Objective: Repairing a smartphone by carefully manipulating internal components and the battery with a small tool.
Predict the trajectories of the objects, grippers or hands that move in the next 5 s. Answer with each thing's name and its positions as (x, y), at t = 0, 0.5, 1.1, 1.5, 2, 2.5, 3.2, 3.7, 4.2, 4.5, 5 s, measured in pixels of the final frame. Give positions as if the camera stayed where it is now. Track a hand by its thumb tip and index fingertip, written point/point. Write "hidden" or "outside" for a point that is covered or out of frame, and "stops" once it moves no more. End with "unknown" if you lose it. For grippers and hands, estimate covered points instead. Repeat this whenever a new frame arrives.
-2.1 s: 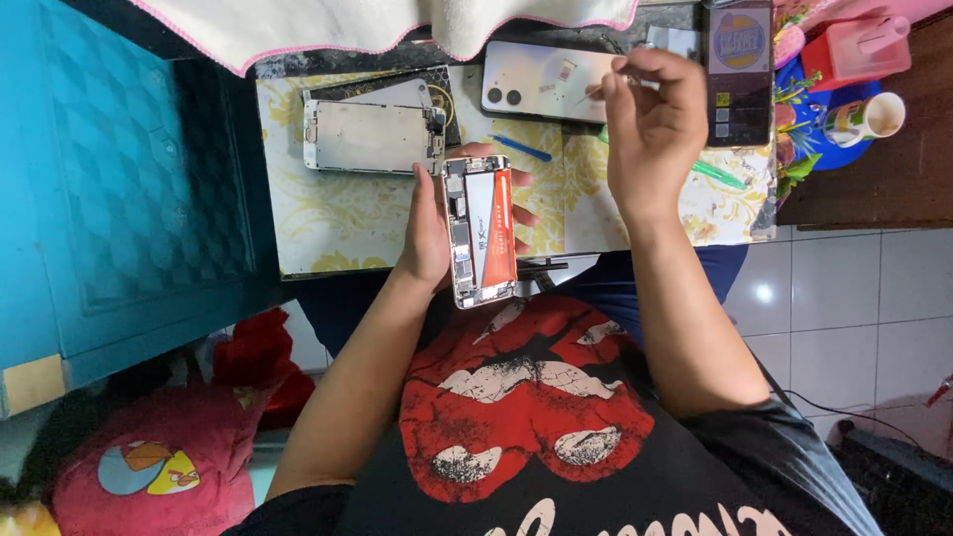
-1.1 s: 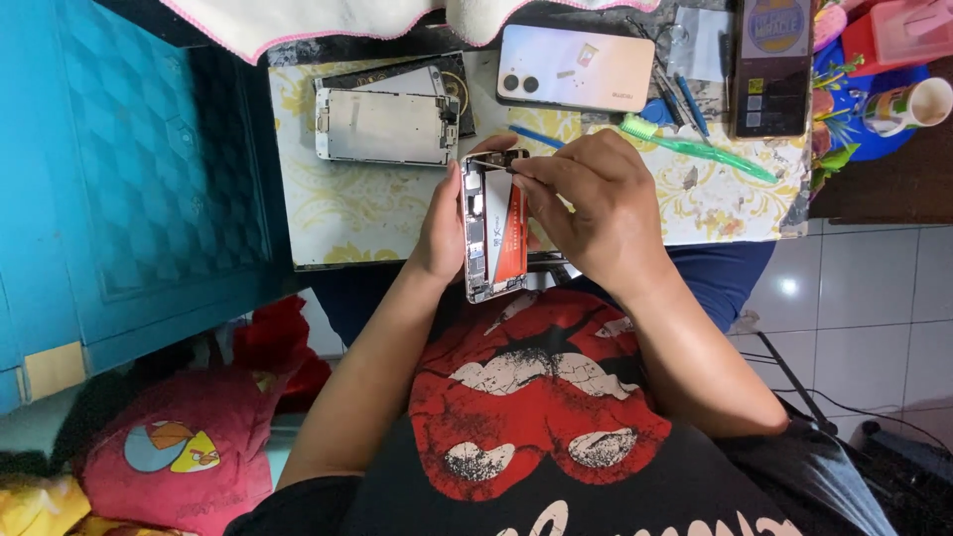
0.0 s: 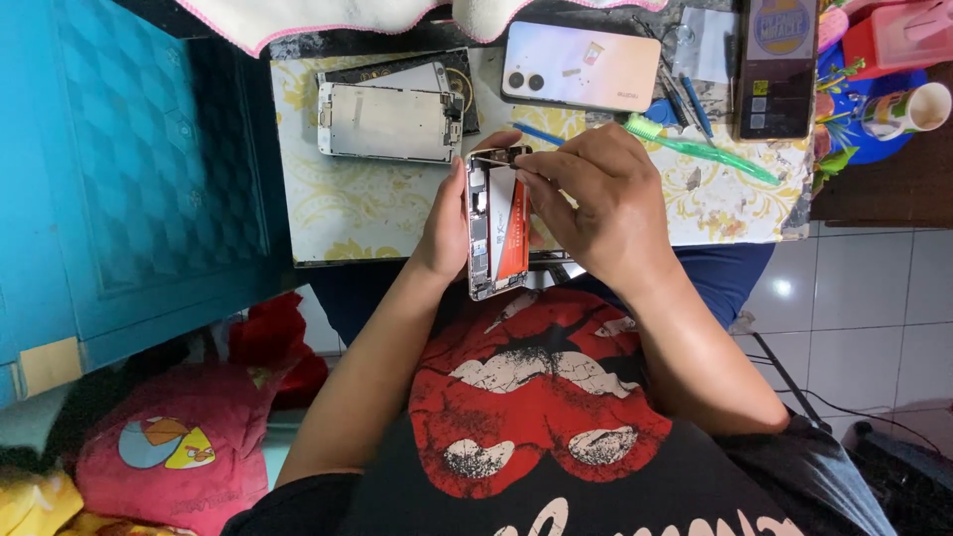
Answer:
opened gold phone body with red and white battery: (499, 223) (498, 223) (499, 224) (498, 225) (496, 221) (512, 212) (523, 175) (520, 182) (557, 163) (556, 176) (513, 193)
small black precision screwdriver: (509, 165) (510, 166) (516, 162) (545, 160) (576, 159) (601, 158) (619, 161) stops
left hand: (461, 155)/(512, 131) (458, 155)/(509, 131) (467, 159)/(525, 148) (463, 160)/(521, 141) (450, 156)/(514, 133) (441, 160)/(488, 128) (450, 111)/(481, 86) (456, 113)/(485, 86) (443, 131)/(472, 93) (433, 136)/(471, 91) (490, 156)/(489, 101)
right hand: (528, 164)/(526, 160) (528, 164)/(526, 160) (510, 166)/(509, 147) (501, 169)/(498, 164) (544, 147)/(544, 140) (598, 152)/(595, 150) (562, 219)/(543, 206) (550, 217)/(534, 206) (572, 186)/(581, 165) (576, 186)/(575, 169) (547, 188)/(543, 171)

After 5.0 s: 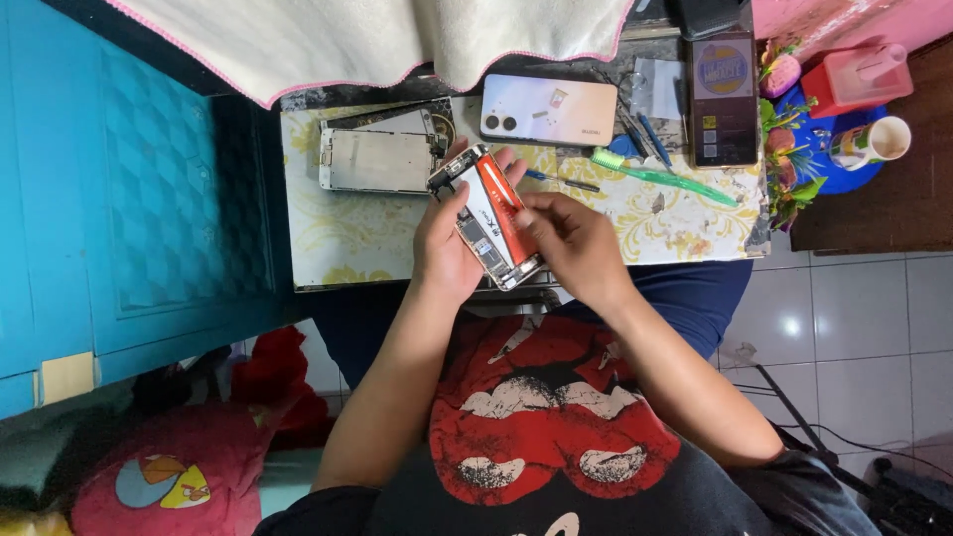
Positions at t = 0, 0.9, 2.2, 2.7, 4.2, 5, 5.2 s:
opened gold phone body with red and white battery: (488, 217) (468, 234) (463, 236) (462, 236) (467, 246) (465, 242) (461, 240)
small black precision screwdriver: (576, 183) (512, 188) (456, 189) (456, 190) (412, 173) (420, 157) (414, 160)
left hand: (466, 185)/(466, 140) (459, 206)/(462, 167) (456, 200)/(464, 173) (452, 198)/(464, 171) (462, 207)/(465, 171) (457, 210)/(460, 192) (456, 208)/(459, 195)
right hand: (518, 211)/(515, 198) (516, 191)/(508, 180) (474, 191)/(469, 187) (474, 192)/(467, 185) (423, 171)/(428, 171) (428, 165)/(426, 147) (430, 166)/(417, 144)

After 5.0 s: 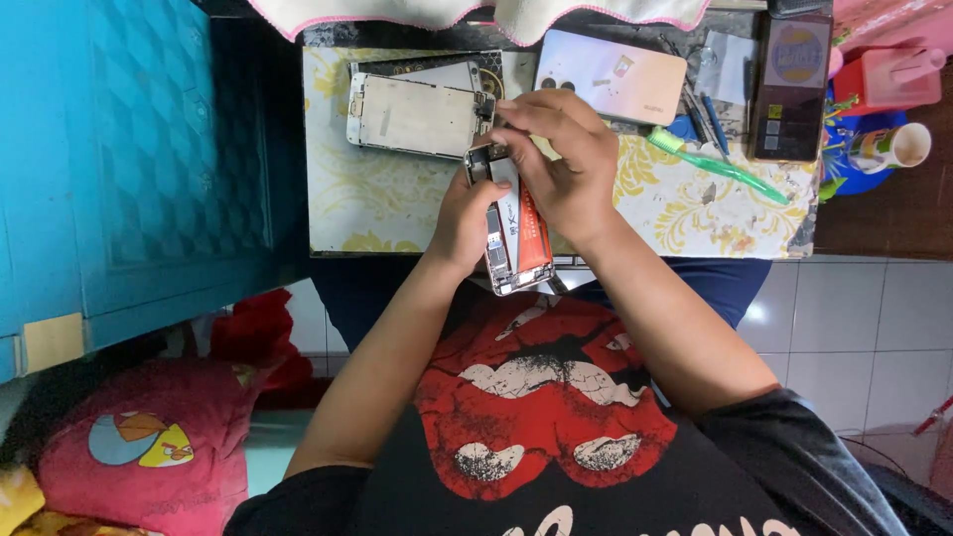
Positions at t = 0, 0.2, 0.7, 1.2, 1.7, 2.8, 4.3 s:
small black precision screwdriver: (496, 122) (491, 125) (493, 124) (505, 114) (514, 114) (655, 53) (570, 131)
left hand: (505, 184)/(509, 163) (507, 181)/(512, 167) (504, 183)/(511, 162) (502, 175)/(507, 129) (503, 176)/(509, 128) (516, 179)/(527, 130) (522, 177)/(533, 136)
right hand: (496, 131)/(502, 110) (499, 133)/(495, 106) (484, 137)/(496, 102) (509, 121)/(519, 81) (503, 121)/(524, 82) (633, 73)/(652, 42) (559, 143)/(600, 127)

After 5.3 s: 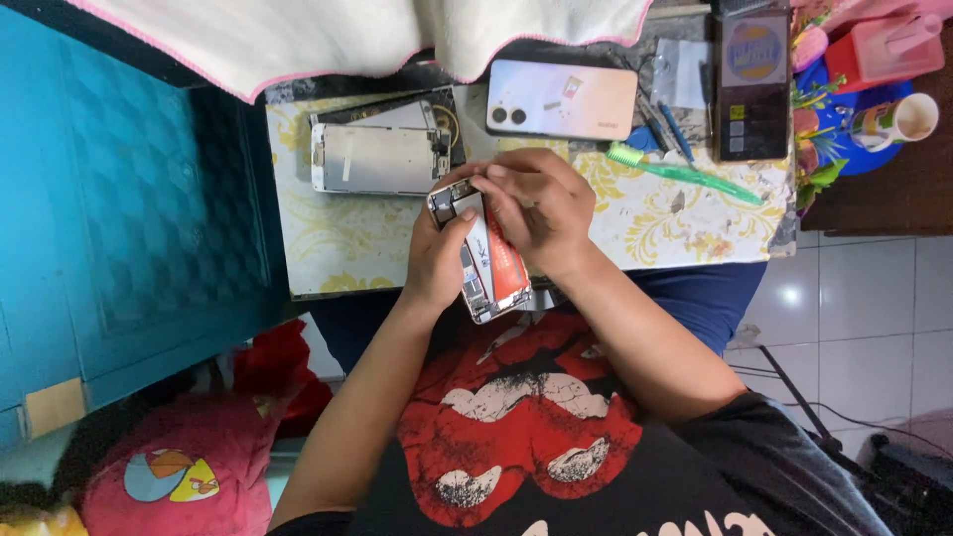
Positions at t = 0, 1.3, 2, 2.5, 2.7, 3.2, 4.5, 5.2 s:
opened gold phone body with red and white battery: (479, 250) (494, 239) (495, 233) (496, 231) (499, 228) (499, 228) (500, 251) (499, 252)
left hand: (471, 208)/(473, 166) (471, 197)/(464, 168) (469, 195)/(463, 165) (471, 192)/(465, 164) (483, 184)/(476, 159) (480, 188)/(473, 160) (485, 214)/(478, 181) (482, 216)/(477, 183)
right hand: (478, 181)/(488, 170) (497, 164)/(507, 147) (495, 160)/(507, 146) (494, 155)/(507, 140) (496, 152)/(509, 126) (501, 151)/(512, 122) (511, 176)/(530, 145) (517, 172)/(540, 135)

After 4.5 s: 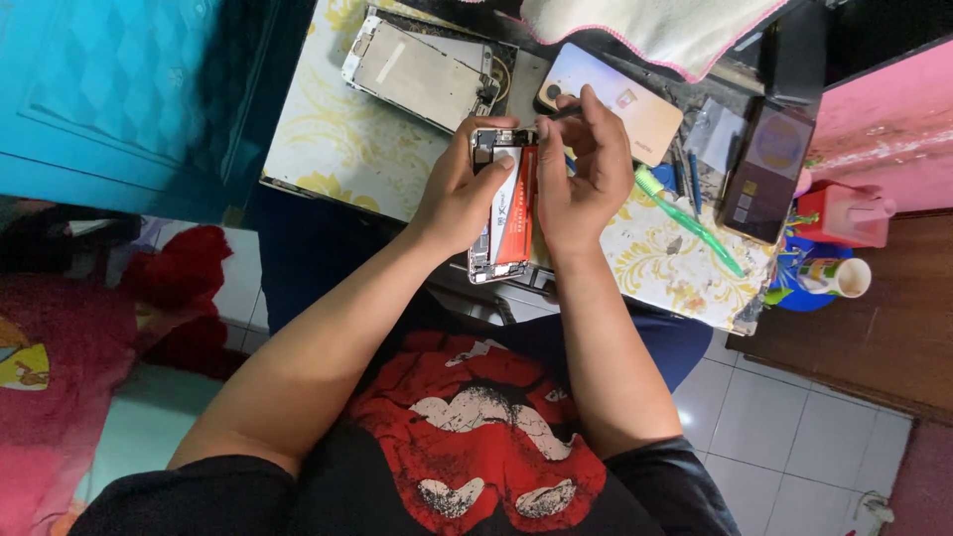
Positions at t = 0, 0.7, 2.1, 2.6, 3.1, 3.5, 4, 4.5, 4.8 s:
small black precision screwdriver: (564, 113) (568, 116) (661, 90) (660, 91) (657, 93) (657, 94) (646, 105) (576, 147) (574, 148)
left hand: (507, 159)/(511, 125) (502, 160)/(509, 127) (515, 152)/(522, 124) (512, 153)/(522, 124) (510, 157)/(515, 129) (510, 154)/(515, 126) (512, 157)/(519, 125) (519, 150)/(528, 110) (521, 159)/(525, 109)
right hand: (549, 129)/(589, 95) (554, 130)/(599, 94) (637, 103)/(661, 82) (629, 112)/(658, 80) (626, 112)/(664, 76) (629, 110)/(668, 74) (636, 115)/(705, 99) (565, 152)/(608, 141) (565, 149)/(605, 144)

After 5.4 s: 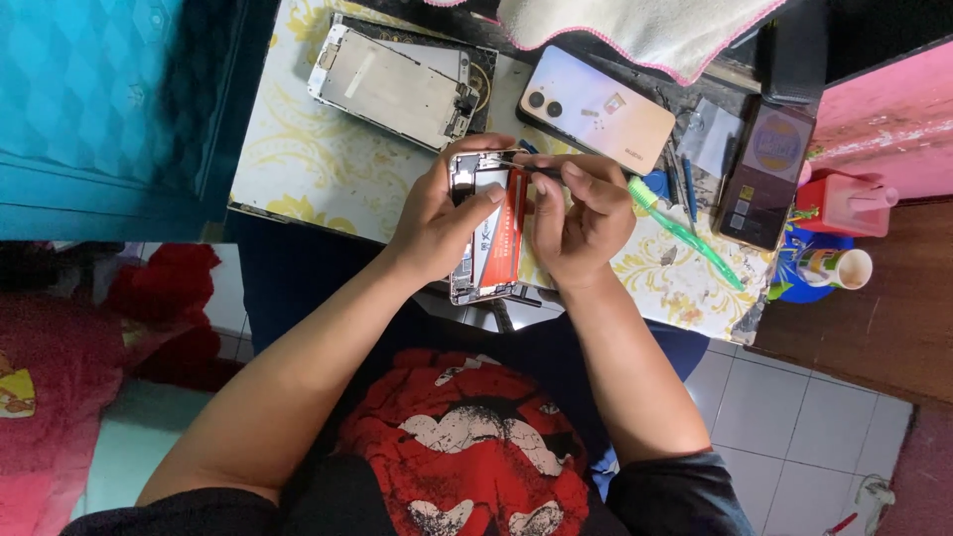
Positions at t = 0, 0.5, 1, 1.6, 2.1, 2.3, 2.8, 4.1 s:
small black precision screwdriver: (543, 171) (540, 174) (527, 160) (527, 160) (527, 160) (525, 156) (536, 150) (535, 151)
right hand: (545, 174)/(567, 172) (533, 177)/(552, 173) (521, 168)/(537, 159) (515, 166)/(524, 149) (513, 168)/(537, 142) (520, 171)/(534, 157) (539, 163)/(547, 137) (530, 161)/(555, 121)

